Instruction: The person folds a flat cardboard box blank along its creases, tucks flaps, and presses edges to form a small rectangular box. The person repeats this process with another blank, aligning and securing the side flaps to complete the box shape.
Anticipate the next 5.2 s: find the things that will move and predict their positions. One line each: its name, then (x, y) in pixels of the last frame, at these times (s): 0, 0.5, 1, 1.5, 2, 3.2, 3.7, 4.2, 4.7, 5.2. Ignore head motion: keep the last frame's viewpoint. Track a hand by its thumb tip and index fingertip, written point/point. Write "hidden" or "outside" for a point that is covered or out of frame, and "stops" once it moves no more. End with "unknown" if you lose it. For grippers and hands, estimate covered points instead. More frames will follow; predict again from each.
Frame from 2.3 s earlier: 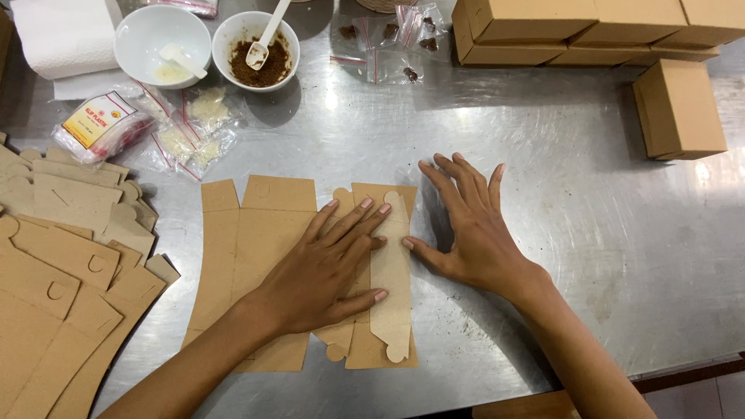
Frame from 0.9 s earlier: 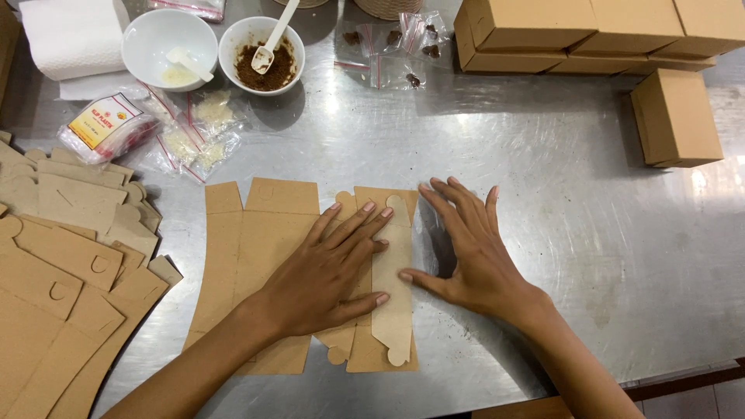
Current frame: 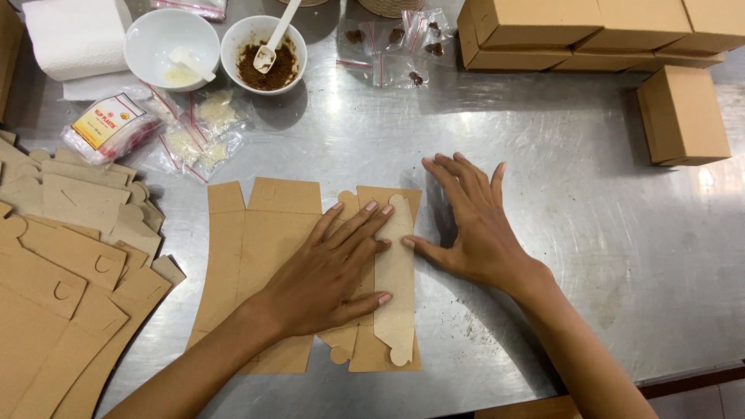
flat brown cardboard box blank: (312, 276) (312, 275) (312, 276) (312, 275) (309, 276) (307, 281) (306, 284) (305, 282) (304, 273) (306, 258)
left hand: (391, 298)/(387, 244) (392, 299)/(397, 228) (393, 300)/(390, 215) (392, 300)/(394, 240) (391, 300)/(395, 242) (384, 301)/(389, 245) (387, 301)/(394, 247) (387, 304)/(397, 249) (389, 306)/(400, 250) (405, 320)/(400, 225)
right hand: (406, 243)/(425, 163) (405, 295)/(423, 205) (402, 327)/(432, 223) (411, 274)/(407, 231) (390, 230)/(398, 202) (399, 229)/(382, 178) (381, 224)/(386, 180) (407, 229)/(390, 179) (392, 229)/(388, 178) (390, 209)/(385, 167)

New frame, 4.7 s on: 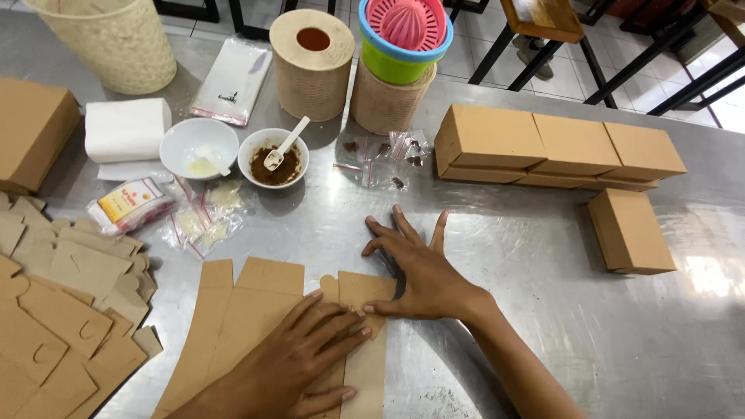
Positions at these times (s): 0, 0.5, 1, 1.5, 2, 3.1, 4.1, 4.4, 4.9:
flat brown cardboard box blank: (277, 351) (281, 337) (293, 299) stops
left hand: (356, 393)/(371, 335) (372, 411)/(373, 311) (360, 385)/(378, 282) (359, 386)/(377, 281) (359, 385)/(377, 280) (335, 401)/(377, 300) (347, 357)/(370, 305) (345, 354)/(370, 304) (352, 344)/(368, 304)
right hand: (366, 314)/(367, 265) (365, 295)/(365, 255) (387, 291)/(365, 234) (371, 276)/(366, 234) (376, 280)/(365, 234) (368, 272)/(365, 234) (354, 367)/(360, 283) (347, 367)/(357, 279) (332, 365)/(353, 277)

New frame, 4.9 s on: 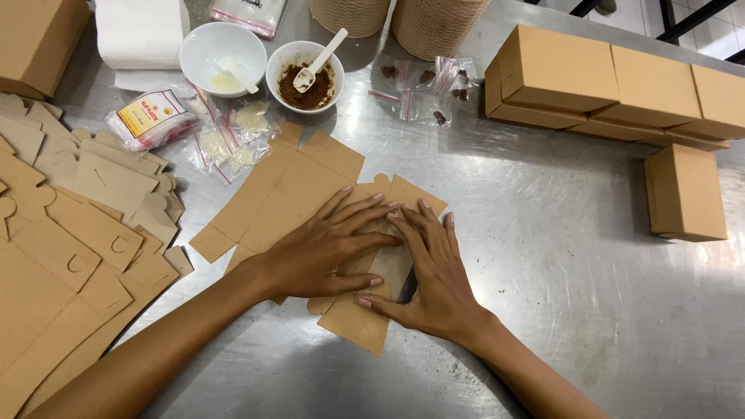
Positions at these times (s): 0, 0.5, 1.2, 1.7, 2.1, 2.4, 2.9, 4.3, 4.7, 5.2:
flat brown cardboard box blank: (321, 230) (321, 232) (323, 232) (322, 232) (322, 231) (322, 231) (322, 232) (327, 226) (348, 225) (405, 245)
left hand: (383, 284)/(401, 247) (382, 286)/(400, 246) (380, 285)/(399, 244) (381, 283)/(404, 240) (380, 285)/(402, 241) (380, 285)/(403, 240) (381, 283)/(404, 241) (393, 341)/(423, 308) (327, 412)/(402, 271) (420, 327)/(417, 236)
right hand: (360, 302)/(387, 218) (375, 309)/(392, 222) (372, 309)/(394, 220) (356, 297)/(391, 213) (372, 306)/(395, 219) (380, 309)/(396, 219) (372, 303)/(392, 223) (446, 262)/(442, 252) (460, 275)/(470, 271) (491, 326)/(456, 281)

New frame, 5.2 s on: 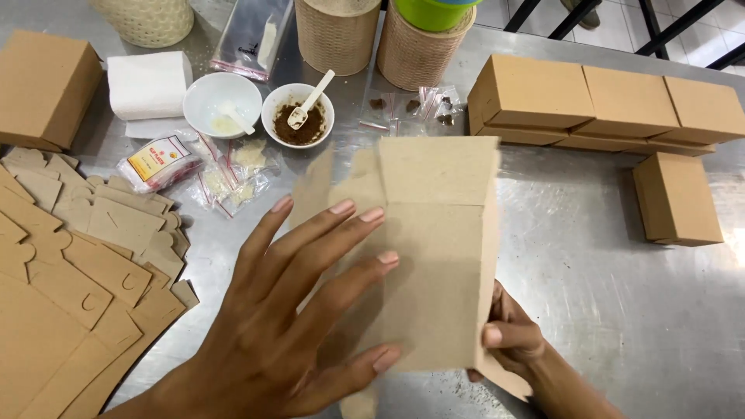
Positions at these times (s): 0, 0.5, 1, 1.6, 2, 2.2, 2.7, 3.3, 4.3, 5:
flat brown cardboard box blank: (390, 268) (333, 264) (318, 272) (309, 273) stops
left hand: (400, 346)/(389, 260) (384, 312)/(372, 249) (386, 314)/(384, 243) (390, 328)/(370, 221) (386, 311)/(383, 221) (387, 307)/(382, 225) (387, 303)/(380, 226) (386, 302)/(374, 217) (387, 304)/(377, 220) (383, 303)/(378, 214)
right hand: (483, 342)/(447, 299) (419, 282)/(401, 275) (439, 255)/(425, 248) (388, 292)/(388, 257) (404, 261)/(393, 259) (404, 280)/(394, 256) (394, 311)/(381, 235) (373, 317)/(370, 230) (396, 316)/(382, 221) (375, 314)/(394, 197)

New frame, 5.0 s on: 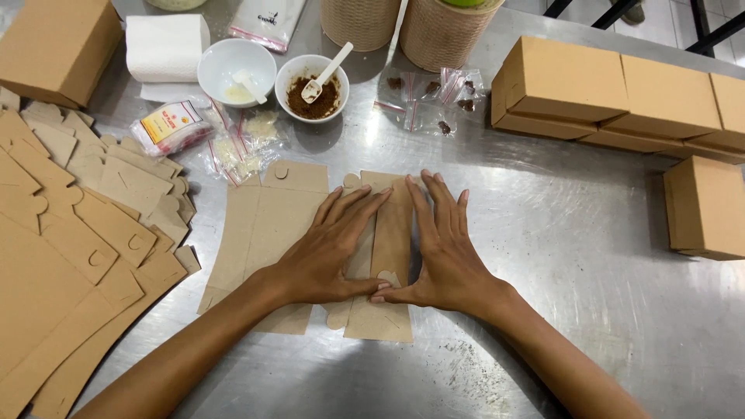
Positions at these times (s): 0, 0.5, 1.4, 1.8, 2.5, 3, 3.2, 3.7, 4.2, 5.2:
left hand: (385, 287)/(388, 196) (387, 286)/(395, 217) (387, 286)/(393, 223) stops
right hand: (376, 297)/(405, 179) (382, 297)/(408, 179) (385, 205)/(405, 194) (408, 209)/(427, 201) (403, 206)/(421, 198) (388, 207)/(416, 193) (402, 211)/(417, 194) (410, 214)/(416, 193) (380, 205)/(413, 192) (412, 215)/(414, 195)

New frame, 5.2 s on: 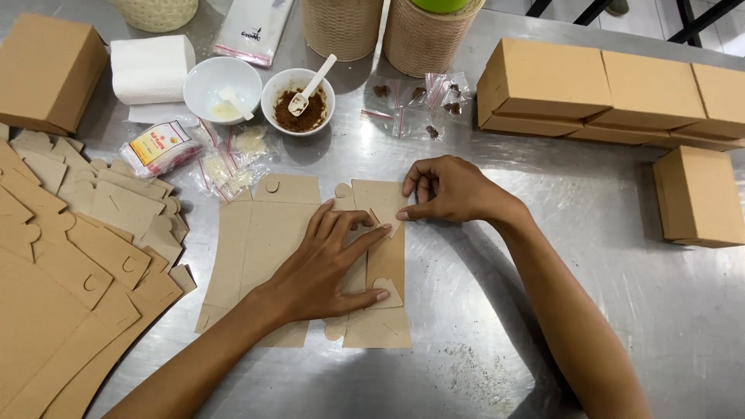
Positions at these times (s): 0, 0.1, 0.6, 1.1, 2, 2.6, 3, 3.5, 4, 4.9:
flat brown cardboard box blank: (305, 262) (305, 262) (305, 262) (315, 259) (323, 264) (334, 260) (324, 263) (307, 262) (315, 266) (313, 256)
left hand: (383, 294)/(385, 232) (382, 294)/(386, 233) (387, 292)/(388, 233) (411, 336)/(399, 240) (434, 331)/(423, 273) (329, 281)/(342, 227) (371, 295)/(366, 228) (356, 305)/(363, 238) (316, 244)/(315, 207) (360, 297)/(360, 218)
right hand: (406, 221)/(407, 201) (402, 220)/(408, 201) (378, 203)/(409, 198) (421, 211)/(409, 210) (428, 205)/(422, 210) (442, 216)/(444, 179) (394, 201)/(394, 165) (337, 202)/(339, 174) (360, 224)/(349, 211) (368, 294)/(366, 170)

